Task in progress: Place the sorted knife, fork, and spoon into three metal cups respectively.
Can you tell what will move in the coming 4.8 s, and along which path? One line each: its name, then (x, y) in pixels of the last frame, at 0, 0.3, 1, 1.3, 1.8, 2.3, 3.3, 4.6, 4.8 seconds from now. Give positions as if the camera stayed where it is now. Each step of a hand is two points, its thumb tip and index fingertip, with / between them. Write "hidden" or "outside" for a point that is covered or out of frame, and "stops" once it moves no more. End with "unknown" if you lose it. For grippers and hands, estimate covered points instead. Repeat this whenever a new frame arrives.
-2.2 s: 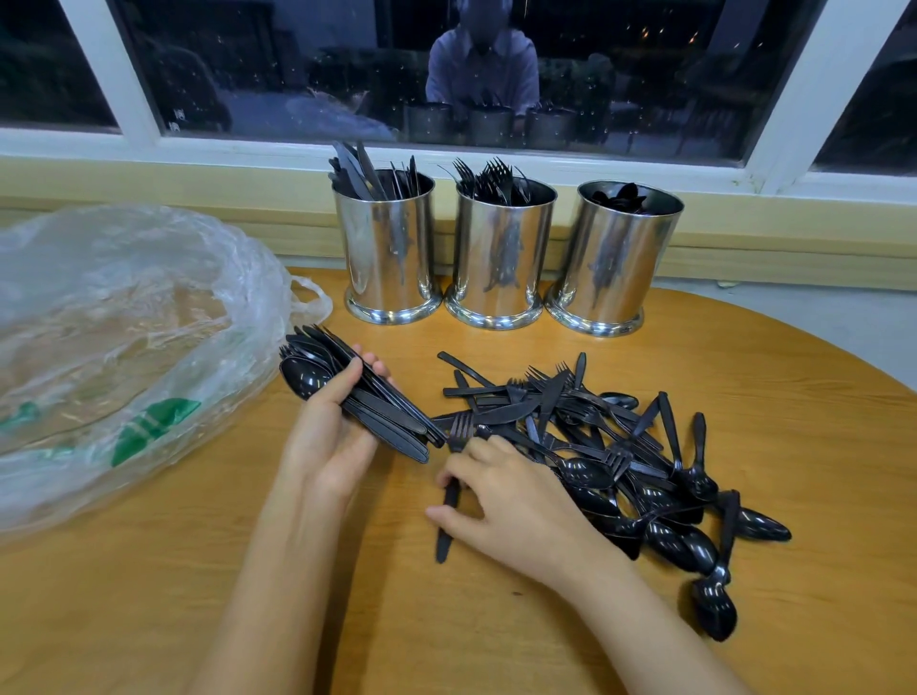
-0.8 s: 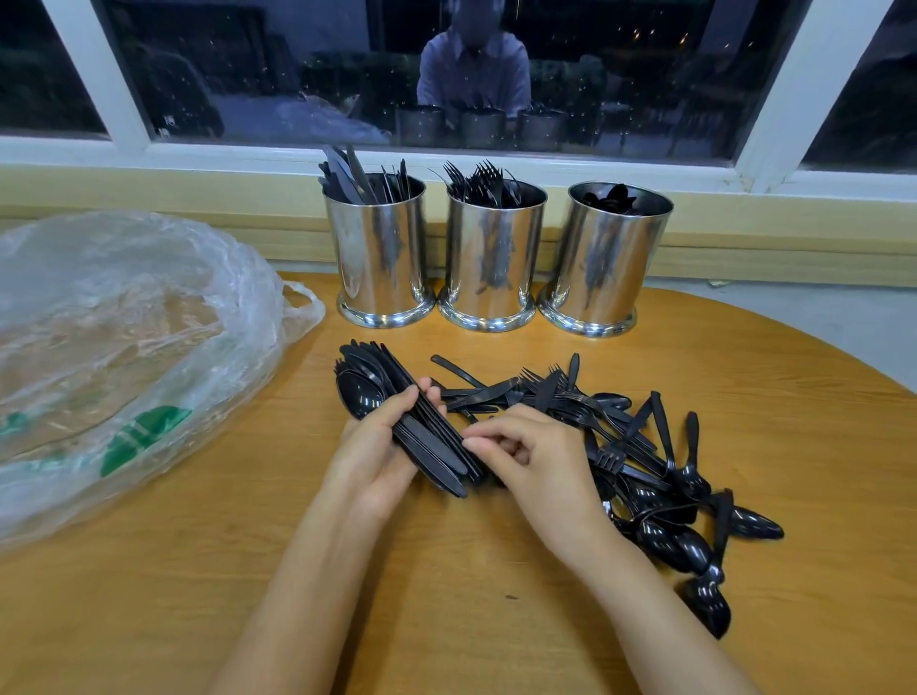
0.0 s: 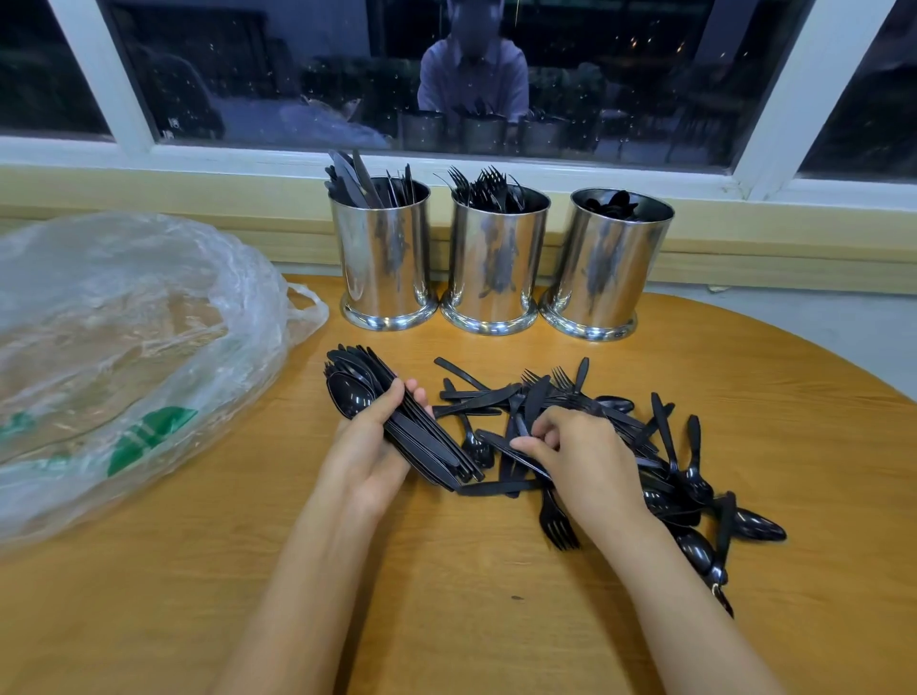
bundle of black plastic cutlery: (401, 416) (402, 416) (409, 421) (429, 432) (413, 418) (403, 419) (429, 426) (396, 416) (400, 416)
black plastic spoon: (536, 460) (536, 457) (527, 383) (490, 376) (412, 429) hidden hidden hidden hidden
left hand: (410, 385)/(410, 372) (408, 385)/(410, 374) (419, 387)/(423, 381) (439, 384)/(446, 392) (432, 375)/(434, 384) (414, 391)/(420, 383) (439, 382)/(445, 385) (408, 382)/(408, 373) (410, 384)/(410, 374)
right hand: (509, 431)/(533, 429) (513, 438)/(510, 425) (554, 383)/(561, 378) (531, 391)/(517, 378) (447, 453)/(447, 450) (522, 425)/(537, 432) (519, 393)/(521, 387) (471, 443)/(489, 431) (492, 443)/(500, 422)

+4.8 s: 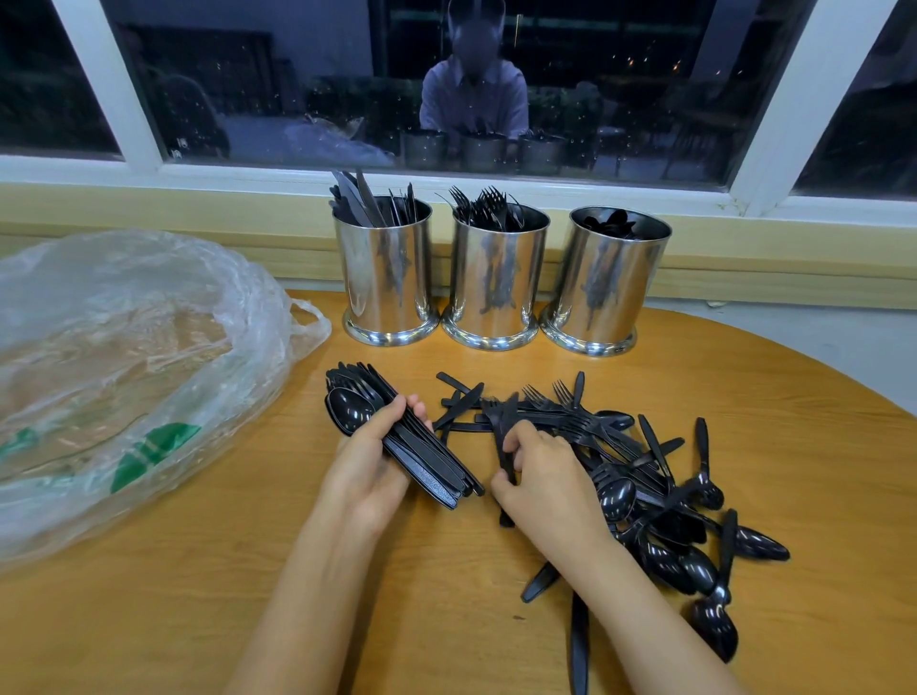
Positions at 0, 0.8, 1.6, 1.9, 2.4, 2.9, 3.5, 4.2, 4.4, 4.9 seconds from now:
bundle of black plastic cutlery: (401, 433) (423, 442) (403, 437) (409, 439) (419, 439) (359, 424) (353, 421) (401, 440) (417, 448) (397, 436)
black plastic knife: (506, 456) (446, 422) hidden hidden hidden hidden hidden hidden hidden hidden
black plastic fork: hidden hidden (508, 443) (527, 404) (439, 434) hidden hidden hidden hidden hidden
black plastic spoon: hidden hidden hidden hidden hidden (449, 441) (442, 457) (494, 423) (485, 433) (376, 440)
left hand: (411, 400)/(411, 391) (435, 409)/(448, 403) (417, 399)/(418, 391) (422, 403)/(425, 398) (419, 390)/(432, 394) (369, 388)/(365, 383) (362, 386)/(362, 381) (404, 387)/(418, 400) (402, 382)/(432, 403) (418, 394)/(419, 387)
right hand: (493, 460)/(501, 438) (468, 445)/(470, 440) (520, 446)/(521, 453) (540, 419)/(536, 420) (461, 453)/(460, 450) (511, 435)/(505, 429) (461, 455)/(462, 436) (499, 349)/(488, 346) (456, 357)/(456, 354) (425, 327)/(417, 324)

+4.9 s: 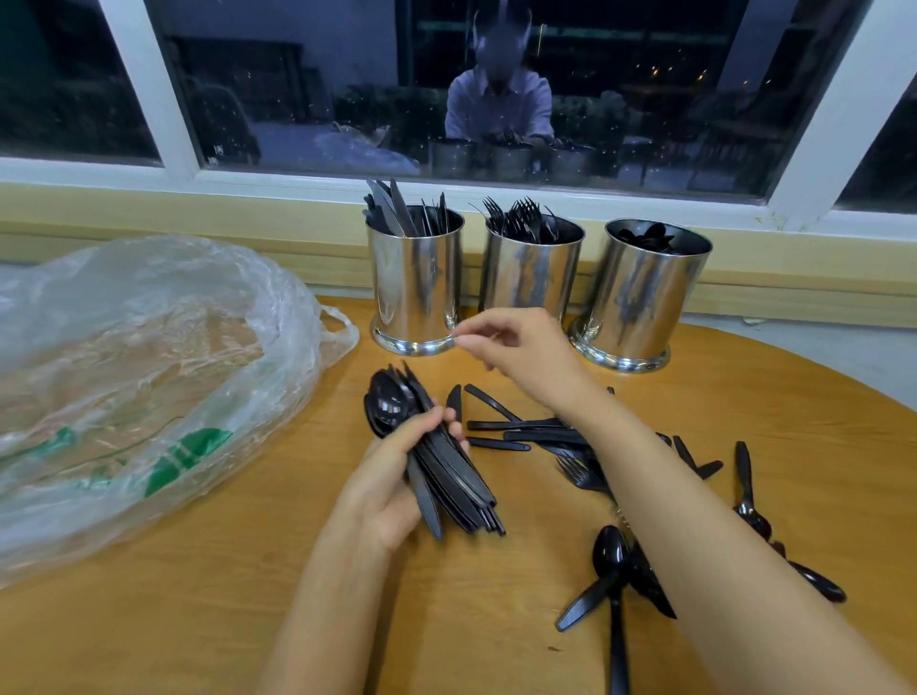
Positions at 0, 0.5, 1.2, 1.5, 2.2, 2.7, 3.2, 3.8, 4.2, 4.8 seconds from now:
bundle of black plastic cutlery: (430, 451) (385, 437) (403, 440) (413, 443) (415, 445) (374, 438) (384, 440) (403, 444) (410, 446) (402, 448)
black plastic fork: (481, 443) (473, 444) (541, 377) (539, 361) (439, 449) hidden hidden hidden hidden hidden
black plastic knife: (456, 420) (456, 420) (456, 420) (456, 420) (473, 452) (484, 471) (508, 471) (502, 411) (442, 446) hidden
left hand: (452, 409)/(452, 401) (397, 399)/(395, 397) (418, 406)/(413, 396) (424, 403)/(429, 402) (434, 413)/(440, 411) (389, 396)/(391, 398) (400, 399)/(400, 397) (416, 408)/(420, 406) (426, 411)/(432, 410) (422, 411)/(420, 413)
right hand: (460, 340)/(452, 336) (491, 441)/(479, 417) (561, 381)/(549, 386) (551, 385)/(544, 379) (460, 446)/(453, 437) (462, 487)/(456, 452) (480, 481)/(482, 450) (523, 432)/(524, 440) (476, 466)/(479, 475) (490, 412)/(481, 388)

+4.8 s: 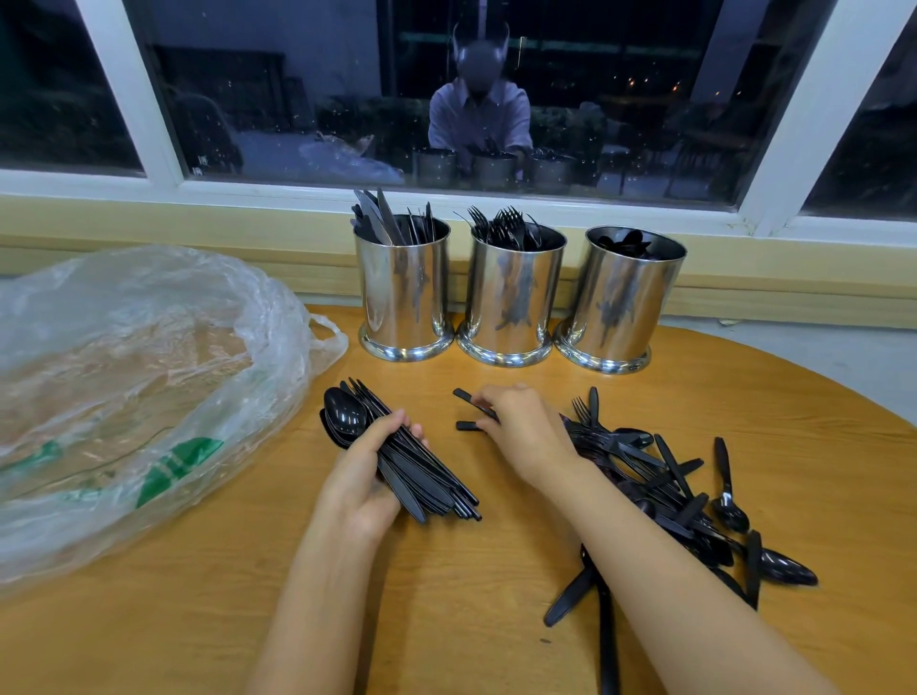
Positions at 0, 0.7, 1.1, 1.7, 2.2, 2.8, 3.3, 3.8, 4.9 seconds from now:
bundle of black plastic cutlery: (394, 451) (399, 454) (403, 451) (400, 453) (402, 456) (405, 456) (417, 442) (400, 447) (401, 421)
black plastic knife: (509, 426) (500, 374) (435, 432) hidden hidden hidden hidden hidden hidden
black plastic knife: (491, 414) (491, 414) (491, 414) (499, 416) (492, 417) (497, 357) (487, 389) (498, 357) (460, 351)
left hand: (413, 414)/(411, 417) (415, 418)/(418, 417) (415, 415)/(422, 407) (413, 417)/(418, 416) (417, 419)/(416, 416) (418, 419)/(421, 417) (428, 403)/(436, 401) (432, 404)/(432, 400) (431, 395)/(425, 394)
right hand: (479, 414)/(470, 392) (513, 356)/(507, 347) (474, 467)/(477, 457) (493, 401)/(493, 395) (497, 407)/(481, 396) (490, 342)/(491, 329) (502, 388)/(518, 392) (439, 348)/(454, 377) (430, 353)/(419, 367)

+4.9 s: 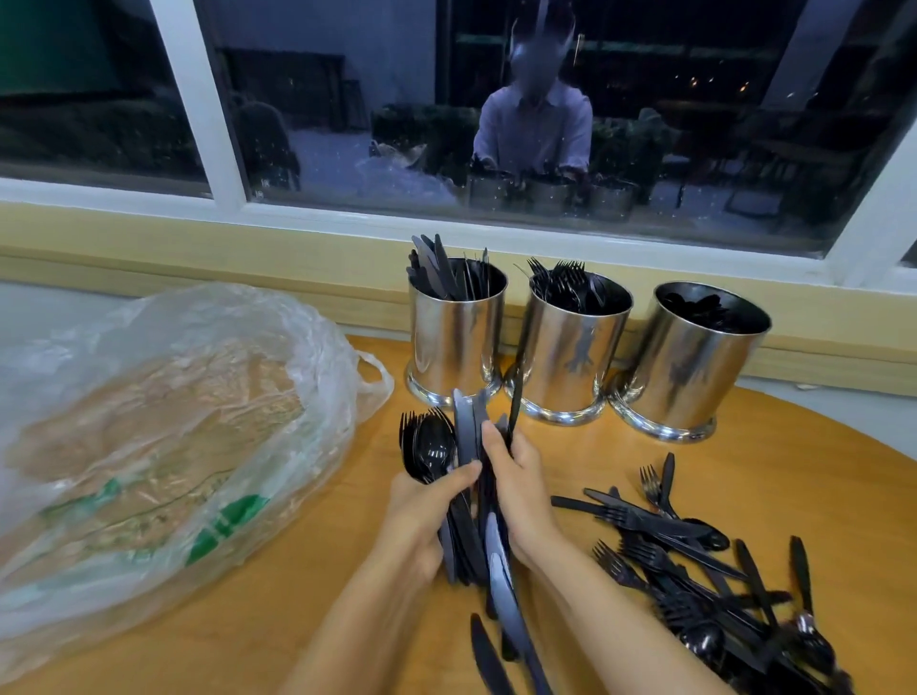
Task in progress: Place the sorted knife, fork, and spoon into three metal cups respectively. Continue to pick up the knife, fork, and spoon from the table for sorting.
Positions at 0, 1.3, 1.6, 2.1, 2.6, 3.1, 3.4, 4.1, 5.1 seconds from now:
bundle of black plastic cutlery: (447, 494) (365, 516) (347, 602) (354, 615) (420, 537) (443, 508) (425, 493) (411, 454) (428, 422)
bunch of black plastic knives: (491, 502) (569, 617) outside (540, 619) (605, 454) (559, 460) (565, 449) (548, 325) (450, 273)
left hand: (480, 470)/(473, 465) (410, 491)/(407, 488) (397, 569)/(394, 566) (399, 579)/(400, 573) (462, 495)/(462, 496) (478, 469)/(473, 472) (456, 454)/(453, 459) (444, 416)/(440, 423) (471, 387)/(486, 382)
right hand: (482, 424)/(469, 435) (474, 635)/(511, 611) outside (493, 581)/(493, 607) (572, 379)/(582, 425) (534, 416)/(534, 456) (546, 405)/(547, 447) (524, 303)/(539, 350) (436, 315)/(440, 346)

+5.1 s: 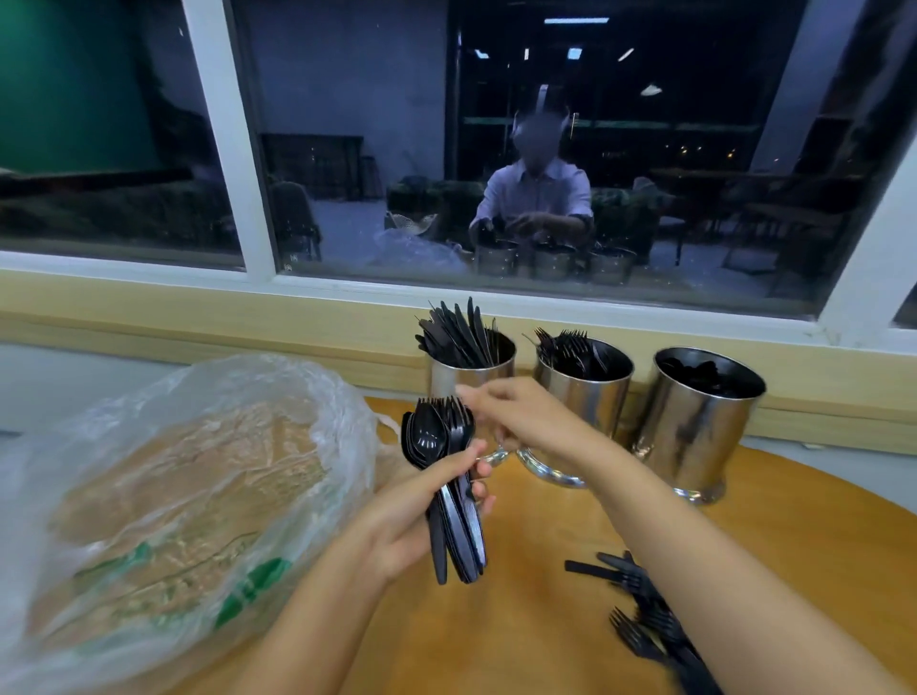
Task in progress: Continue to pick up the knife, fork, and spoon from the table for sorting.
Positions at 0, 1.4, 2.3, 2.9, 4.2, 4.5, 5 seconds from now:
bundle of black plastic cutlery: (449, 487) (501, 528) (554, 459) (588, 509) (556, 471) (583, 472) (789, 333)
bunch of black plastic forks: (461, 480) (656, 341) (592, 355) stops
black plastic fork: hidden hidden hidden (597, 487) (602, 362) hidden hidden
left hand: (488, 455)/(501, 449) (531, 471)/(519, 500) (568, 427)/(587, 431) (605, 463)/(641, 495) (559, 441)/(582, 467) (595, 436)/(619, 474) (651, 504)/(661, 505)
right hand: (455, 387)/(457, 413) (682, 289)/(679, 314) (607, 355)/(606, 344) (592, 441)/(584, 439) (616, 346)/(607, 360) (599, 412)/(578, 408) (855, 286)/(840, 277)

